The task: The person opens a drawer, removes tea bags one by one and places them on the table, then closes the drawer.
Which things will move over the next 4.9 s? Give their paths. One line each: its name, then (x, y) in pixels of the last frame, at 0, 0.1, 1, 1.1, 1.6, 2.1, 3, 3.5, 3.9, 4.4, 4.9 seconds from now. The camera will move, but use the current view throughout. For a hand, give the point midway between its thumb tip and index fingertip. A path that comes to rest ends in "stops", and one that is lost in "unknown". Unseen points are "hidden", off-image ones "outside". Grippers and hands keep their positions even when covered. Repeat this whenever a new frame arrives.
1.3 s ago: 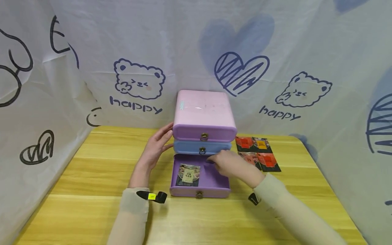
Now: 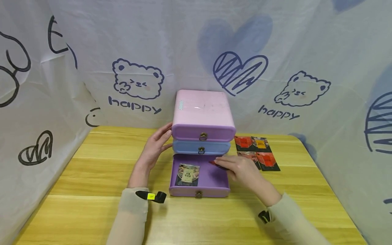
pinkish-red and black tea bag: (219, 165) (220, 165) (240, 170) (243, 171) (258, 176) (268, 180) (275, 181) stops
right hand: (217, 162) (218, 163) (237, 167) (240, 168) (253, 173) (263, 176) (270, 178) (269, 177) (269, 178) (269, 181) (263, 183)

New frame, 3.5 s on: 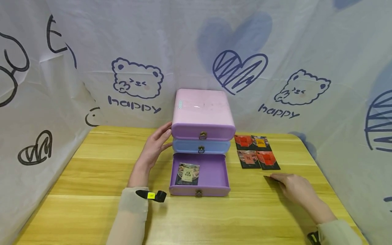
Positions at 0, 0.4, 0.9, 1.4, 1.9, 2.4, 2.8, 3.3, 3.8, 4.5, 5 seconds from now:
right hand: (269, 176) (269, 177) (269, 180) (263, 182) (264, 181) (263, 181) (262, 181) (263, 172) (254, 163) (229, 159) (212, 161)

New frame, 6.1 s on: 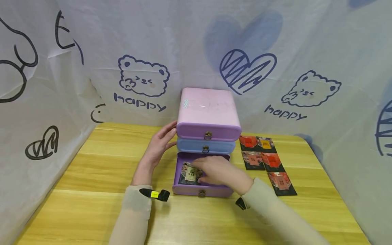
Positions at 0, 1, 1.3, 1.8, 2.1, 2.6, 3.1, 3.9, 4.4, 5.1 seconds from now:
pale yellow and black tea bag: (190, 174) (188, 175) (188, 174) (188, 175) (188, 175) (188, 174) (189, 173) (191, 169) (195, 170) (201, 171)

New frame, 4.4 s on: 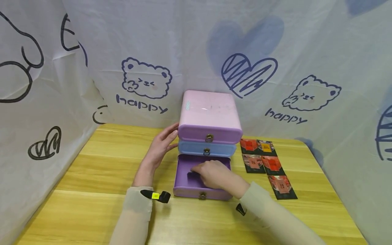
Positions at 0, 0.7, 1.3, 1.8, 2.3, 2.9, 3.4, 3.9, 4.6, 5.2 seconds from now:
pale yellow and black tea bag: (196, 171) (202, 173) (208, 170) (216, 167) (225, 168) (235, 168) (245, 171) (252, 174) (256, 181) (257, 183)
right hand: (195, 170) (201, 170) (209, 167) (217, 164) (226, 166) (236, 166) (245, 168) (252, 171) (254, 178) (256, 179)

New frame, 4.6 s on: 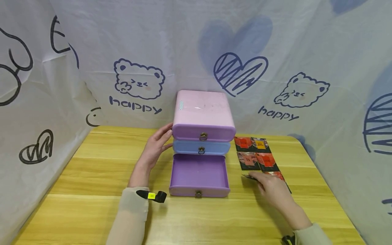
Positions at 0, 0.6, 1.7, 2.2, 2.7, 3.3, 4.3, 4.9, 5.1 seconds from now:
right hand: (249, 175) (250, 176) (243, 183) (243, 181) (243, 180) (242, 180) (233, 172) (215, 179) (208, 183)

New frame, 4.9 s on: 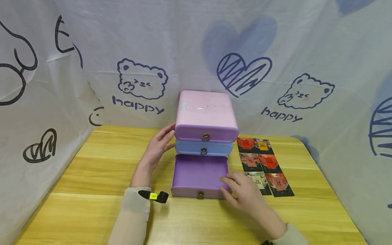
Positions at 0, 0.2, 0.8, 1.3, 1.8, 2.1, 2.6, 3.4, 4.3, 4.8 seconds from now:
purple plastic drawer: (202, 177) (202, 177) (202, 177) (202, 177) (202, 177) (201, 177) (202, 177) (201, 177) (202, 172) (203, 168)
right hand: (217, 180) (210, 184) (194, 198) (193, 201) (194, 200) (195, 200) (195, 199) (197, 195) (197, 187) (198, 180)

